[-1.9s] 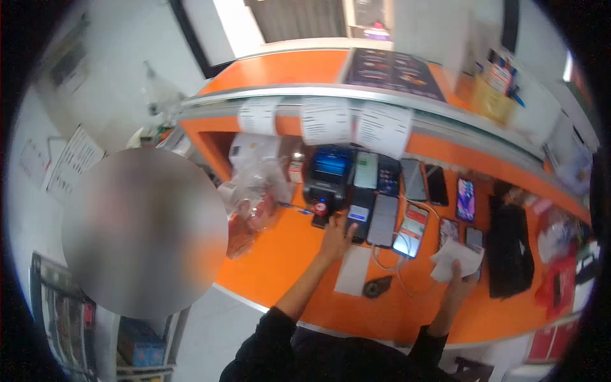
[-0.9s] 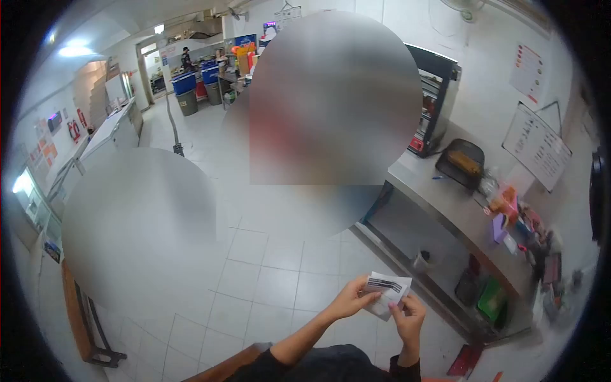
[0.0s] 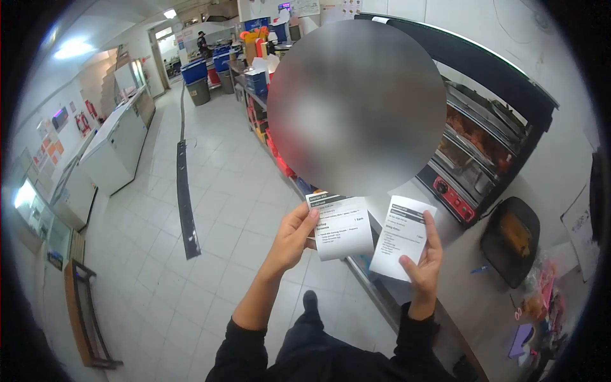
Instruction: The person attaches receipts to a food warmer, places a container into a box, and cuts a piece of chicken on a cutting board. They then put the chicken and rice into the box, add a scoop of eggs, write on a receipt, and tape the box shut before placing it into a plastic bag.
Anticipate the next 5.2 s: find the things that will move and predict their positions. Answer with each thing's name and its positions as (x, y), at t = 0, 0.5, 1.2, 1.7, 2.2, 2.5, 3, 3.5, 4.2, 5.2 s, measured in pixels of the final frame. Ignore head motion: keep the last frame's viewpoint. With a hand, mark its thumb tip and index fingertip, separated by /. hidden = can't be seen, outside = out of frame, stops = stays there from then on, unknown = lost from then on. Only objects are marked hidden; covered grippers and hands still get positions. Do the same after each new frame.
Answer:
white order receipt: (341, 226) (355, 100) (408, 27) (412, 28) (403, 26) (403, 25) (397, 22) (397, 22) (397, 22) hidden
white order receipt: (403, 239) (406, 113) (425, 117) (418, 84) (437, 39) (440, 43) (430, 36) (429, 36) (405, 20) hidden
left hand: (315, 209)/(328, 203) (342, 90)/(352, 92) (407, 24)/(410, 20) (416, 28)/(417, 27) (406, 27)/(411, 21) (407, 25)/(406, 22) (429, 40)/(431, 28) (426, 44)/(429, 27) (362, 56)/(363, 45) (231, 66)/(236, 66)
right hand: (401, 256)/(425, 211) (407, 136)/(431, 119) (431, 132)/(443, 126) (424, 96)/(437, 93) (440, 45)/(451, 37) (446, 46)/(451, 34) (437, 44)/(440, 31) (439, 48)/(443, 32) (386, 42)/(400, 35) (234, 57)/(237, 55)

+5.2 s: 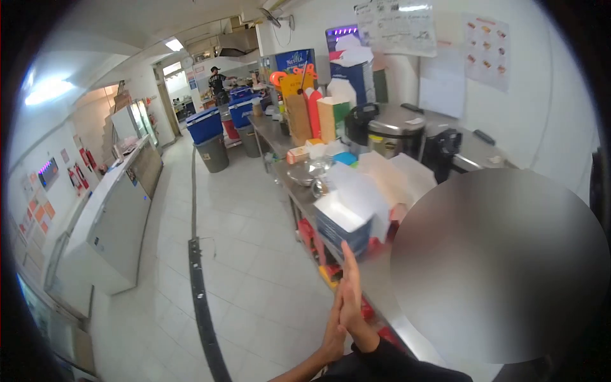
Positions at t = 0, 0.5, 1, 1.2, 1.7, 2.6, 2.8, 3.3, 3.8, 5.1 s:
blue and orange takeout box: (344, 216) (344, 216) (349, 219) (350, 214) (365, 194) (402, 213) (402, 213) (402, 213) (402, 213) (503, 366)
steel rice cooker lid with black handle: (391, 117) (391, 117) (391, 117) (391, 117) (391, 117) (387, 120) (385, 118) (408, 86) (401, 92) (402, 120)
left hand: (339, 326)/(341, 285) (247, 182)/(250, 181) (319, 219)/(323, 208) (320, 223)/(322, 211) (331, 222)/(332, 213) (357, 112)/(362, 107) (355, 110)/(358, 103) (378, 57)/(386, 57) (373, 60)/(381, 61) (485, 266)/(485, 268)
right hand: (348, 281)/(345, 241) (293, 177)/(307, 173) (329, 196)/(334, 192) (330, 193)/(333, 189) (375, 201)/(390, 197) (429, 201)/(439, 183) (376, 125)/(381, 113) (374, 120)/(377, 119) (369, 115)/(377, 106) (478, 366)/(488, 356)

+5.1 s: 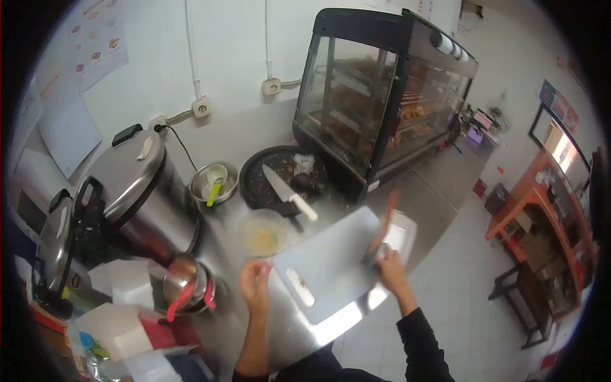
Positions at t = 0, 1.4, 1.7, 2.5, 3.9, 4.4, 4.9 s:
blue and orange takeout box: (394, 236) (410, 186) stops
white-handled kitchen knife: (289, 193) (289, 193) (289, 193) (288, 187) (345, 271) (354, 268) (369, 273)
breaded chicken cutlet: hidden hidden hidden hidden (430, 104) (361, 251) (364, 244)
sliding glass warmer door: (418, 115) (418, 115) (418, 115) (424, 104) (455, 89) hidden hidden
left hand: (263, 267)/(265, 266) (421, 196)/(423, 190) (438, 189)/(442, 187) (329, 199)/(322, 193) (389, 267)/(382, 273) (389, 278)/(382, 281) (383, 273)/(378, 273)
right hand: (379, 267)/(372, 254) (395, 167)/(380, 178) (400, 163)/(394, 176) (407, 127)/(410, 121) (435, 104)/(440, 93) (374, 246)/(363, 229) (348, 237)/(332, 229)

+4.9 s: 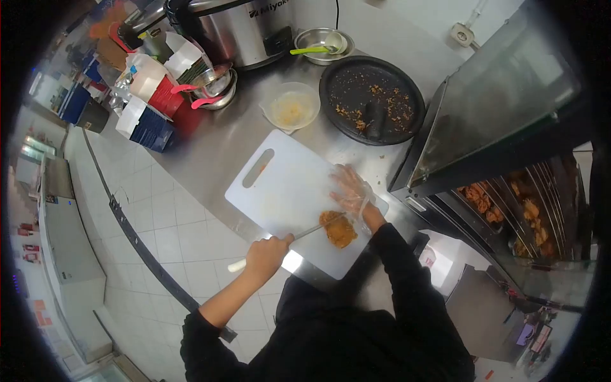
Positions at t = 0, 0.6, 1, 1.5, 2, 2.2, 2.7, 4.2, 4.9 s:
white-handled kitchen knife: (297, 236) (304, 225) (308, 226) (315, 233) (321, 239) (320, 241) (328, 249) (302, 190) (423, 277)
left hand: (284, 246)/(284, 240) (290, 236)/(290, 231) (293, 237)/(291, 233) (302, 242)/(297, 240) (306, 244)/(304, 241) (302, 250)/(301, 245) (308, 258)/(304, 253) (290, 208)/(283, 219) (385, 293)/(378, 288)
right hand: (331, 195)/(333, 173) (344, 190)/(348, 171) (349, 191)/(355, 171) (356, 195)/(361, 176) (360, 195)/(366, 177) (355, 204)/(363, 186) (365, 204)/(373, 179) (360, 259)/(395, 240) (428, 268)/(458, 265)

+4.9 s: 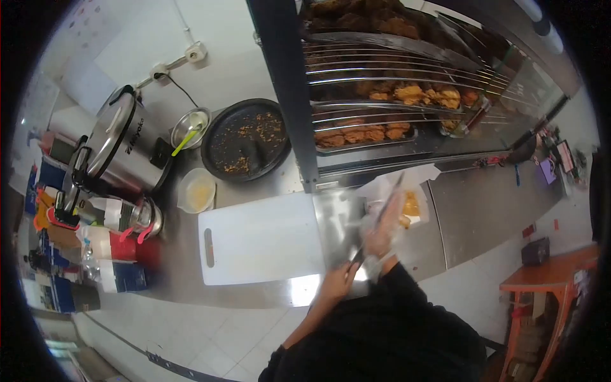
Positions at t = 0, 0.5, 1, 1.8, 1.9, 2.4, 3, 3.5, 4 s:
white order receipt: hidden hidden hidden hidden hidden hidden hidden (552, 133) (513, 293)
white-handled kitchen knife: (372, 231) (234, 167) (237, 167) (237, 167) (237, 167) (237, 167) (237, 167) hidden hidden
sliding glass warmer door: (501, 100) (501, 100) (501, 100) (501, 100) (502, 109) (436, 90) (382, 79) stops
left hand: (353, 268)/(348, 269) (238, 206)/(227, 199) (340, 255)/(325, 216) (201, 135)/(192, 135) (202, 137)/(195, 141) (240, 171)/(234, 167) (271, 256)/(261, 247) (375, 219)/(360, 212) (382, 198)/(374, 199)
right hand: (363, 222)/(390, 197) (439, 217)/(442, 202) (395, 210)/(417, 188) (466, 146)/(476, 140) (472, 132)/(478, 130) (407, 131)/(411, 138) (467, 112)/(472, 86) (553, 145)/(562, 139) (513, 296)/(521, 291)

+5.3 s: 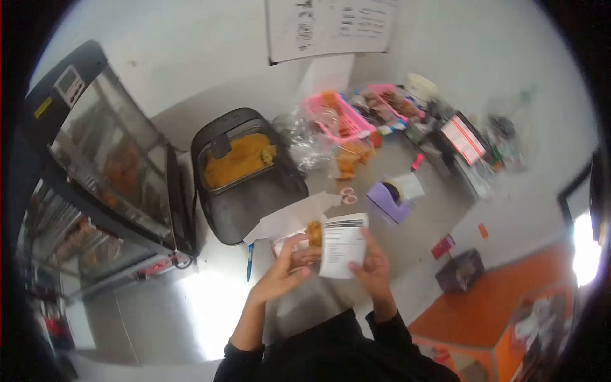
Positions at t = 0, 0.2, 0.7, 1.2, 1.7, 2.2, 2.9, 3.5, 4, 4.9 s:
white order receipt: (344, 246) (323, 210) (308, 201) (314, 208) (326, 185) (296, 200) (301, 192) (279, 238) (261, 275) (297, 217)
small clear packet of green garnish: hidden hidden (310, 131) (329, 215) (316, 226) (302, 236) (302, 236) (302, 236) (302, 236) hidden
clear packet of brown sauce: hidden hidden hidden hidden hidden hidden (404, 106) (371, 158) (322, 229) hidden
left hand: (310, 266)/(310, 242) (335, 231)/(312, 198) (347, 221)/(284, 198) (347, 230)/(292, 200) (355, 204)/(307, 175) (320, 199)/(283, 189) (326, 187)/(286, 183) (300, 249)/(262, 246) (271, 280)/(233, 278) (298, 231)/(295, 221)
right hand: (349, 266)/(363, 231) (345, 214)/(340, 184) (310, 133)/(309, 129) (328, 202)/(318, 196) (375, 161)/(370, 155) (394, 126)/(395, 124) (398, 108)/(398, 108) (370, 143)/(367, 147) (321, 200)/(312, 184) (291, 173)/(291, 168)

